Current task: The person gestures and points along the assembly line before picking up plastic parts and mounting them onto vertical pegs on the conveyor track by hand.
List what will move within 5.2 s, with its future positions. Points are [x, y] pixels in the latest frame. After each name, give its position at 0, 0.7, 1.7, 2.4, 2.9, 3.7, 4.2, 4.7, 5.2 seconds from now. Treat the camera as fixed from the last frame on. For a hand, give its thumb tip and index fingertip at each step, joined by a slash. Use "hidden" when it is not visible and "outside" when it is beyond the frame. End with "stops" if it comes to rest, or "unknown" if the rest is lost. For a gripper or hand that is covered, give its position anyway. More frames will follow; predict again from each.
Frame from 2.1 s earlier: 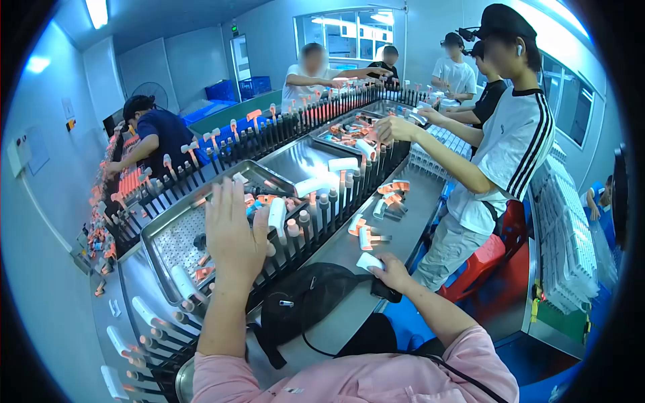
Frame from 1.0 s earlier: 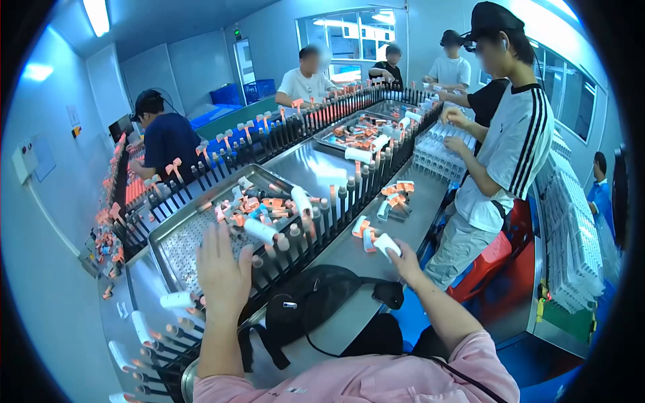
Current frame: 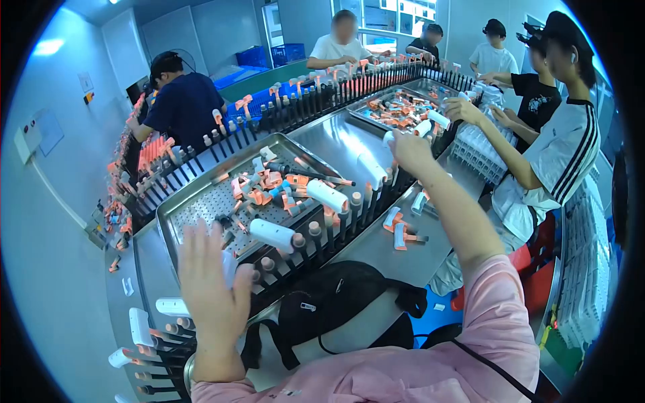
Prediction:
left hand: [249, 266]/[222, 233] [211, 290]/[190, 262] [197, 308]/[163, 272] [204, 341]/[189, 334] [305, 374]/[304, 369] [406, 336]/[411, 329] stops
right hand: [391, 143]/[399, 137] [327, 191]/[336, 168] [338, 191]/[344, 166] [342, 156]/[349, 128] [340, 176]/[347, 159] [346, 147]/[357, 150] [328, 159]/[346, 166] [325, 143]/[343, 155] [332, 132]/[348, 141]

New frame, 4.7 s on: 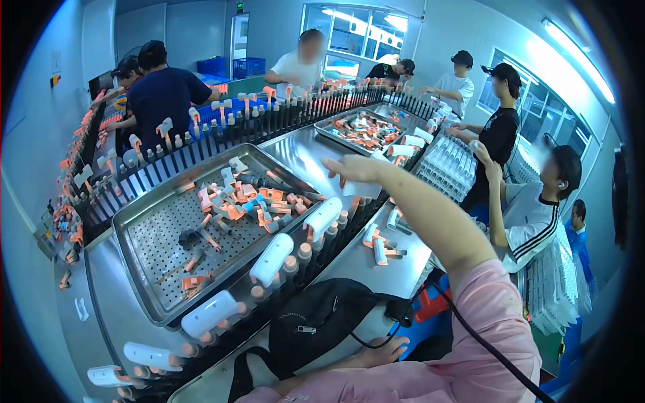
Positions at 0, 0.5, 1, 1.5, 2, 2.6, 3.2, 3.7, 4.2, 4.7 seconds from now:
white plastic shell on orange holder: [380, 251] [380, 251] [380, 251] [380, 251] [380, 251] [377, 248] [277, 254] [249, 290] hidden hidden
right hand: [325, 154]/[336, 169] [333, 144]/[341, 155] [360, 113]/[359, 115] [355, 136]/[364, 142] [397, 151]/[401, 157] [390, 258]/[392, 254] [277, 282]/[275, 277] [261, 300]/[244, 260] [270, 280]/[259, 221] [300, 260]/[298, 215]

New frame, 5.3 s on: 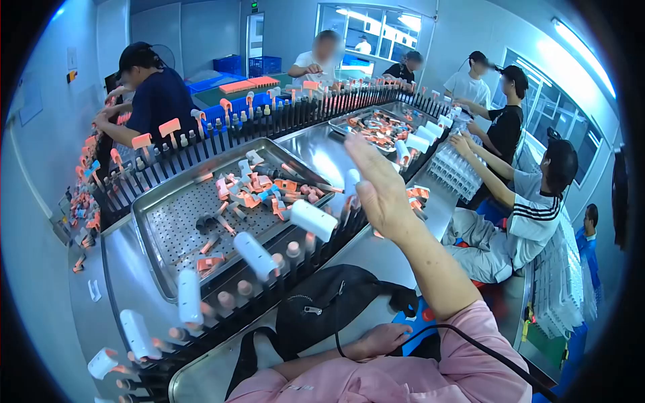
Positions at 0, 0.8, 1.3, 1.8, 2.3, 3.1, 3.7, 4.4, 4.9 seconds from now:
right hand: [353, 187]/[353, 145] [349, 192]/[351, 164] [349, 178]/[357, 151] [354, 189]/[359, 166] [357, 184]/[364, 154] [368, 184]/[379, 151] [344, 225]/[345, 206] [335, 208]/[335, 172] [360, 168]/[369, 146]

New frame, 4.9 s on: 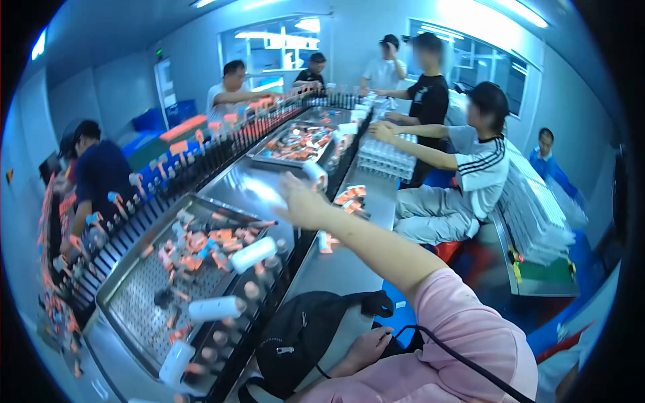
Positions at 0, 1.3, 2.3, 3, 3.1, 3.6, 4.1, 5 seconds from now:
left hand: [389, 336]/[390, 330] [387, 336]/[389, 330] [387, 336]/[389, 330] [386, 335]/[388, 330] [386, 336]/[388, 330] [386, 336]/[389, 330] [388, 338]/[388, 333] outside
right hand: [271, 203]/[274, 177] [266, 156]/[273, 140] [265, 190]/[273, 191] [249, 157]/[263, 160] [260, 169]/[275, 170] [268, 185]/[276, 184] [264, 194]/[276, 190] [438, 318]/[438, 313]

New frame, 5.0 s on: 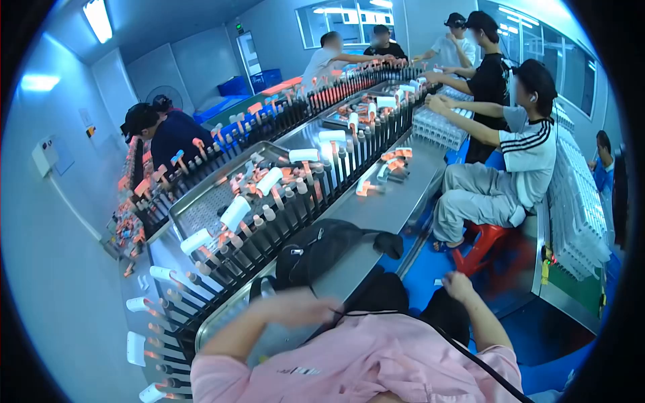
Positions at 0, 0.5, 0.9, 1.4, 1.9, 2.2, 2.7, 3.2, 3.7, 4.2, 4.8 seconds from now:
left hand: [329, 312]/[334, 307] [287, 152]/[278, 162] [295, 162]/[289, 164] [284, 120]/[274, 119] [272, 136]/[267, 137] [268, 120]/[267, 127] [286, 135]/[279, 143] [281, 133]/[273, 135] [270, 123]/[266, 122] [293, 115]/[286, 124] [299, 126]/[290, 133]
right hand: [443, 280]/[446, 276] [438, 310]/[441, 309] [440, 309]/[443, 307] [438, 307]/[441, 304] [434, 301]/[437, 299] stops

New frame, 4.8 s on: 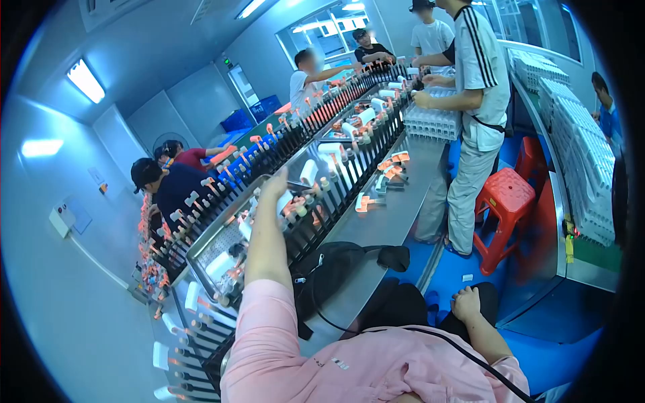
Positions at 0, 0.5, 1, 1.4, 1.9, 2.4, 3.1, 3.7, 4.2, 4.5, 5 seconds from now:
white plastic shell on orange holder: [362, 203] [362, 203] [362, 203] [362, 203] [362, 203] [362, 203] [362, 203] [362, 203] [362, 203] [339, 212] [225, 261]
left hand: [280, 160]/[276, 168] [280, 165]/[278, 170] [277, 170]/[271, 177] [276, 162]/[273, 168] [278, 171]/[274, 182] [272, 167]/[267, 165] [275, 156]/[273, 158] [267, 181]/[271, 182] [251, 209]/[256, 214] [234, 230]/[235, 231] [204, 271]/[207, 267]
right hand: [453, 302]/[457, 301] [453, 304]/[457, 302] [453, 305]/[457, 304] [453, 304]/[456, 303] [453, 306]/[457, 305] [452, 306]/[456, 305] [378, 203]/[379, 194] [300, 173]/[307, 174] [368, 204]/[372, 202] [357, 219]/[357, 214] [235, 274]/[237, 276]

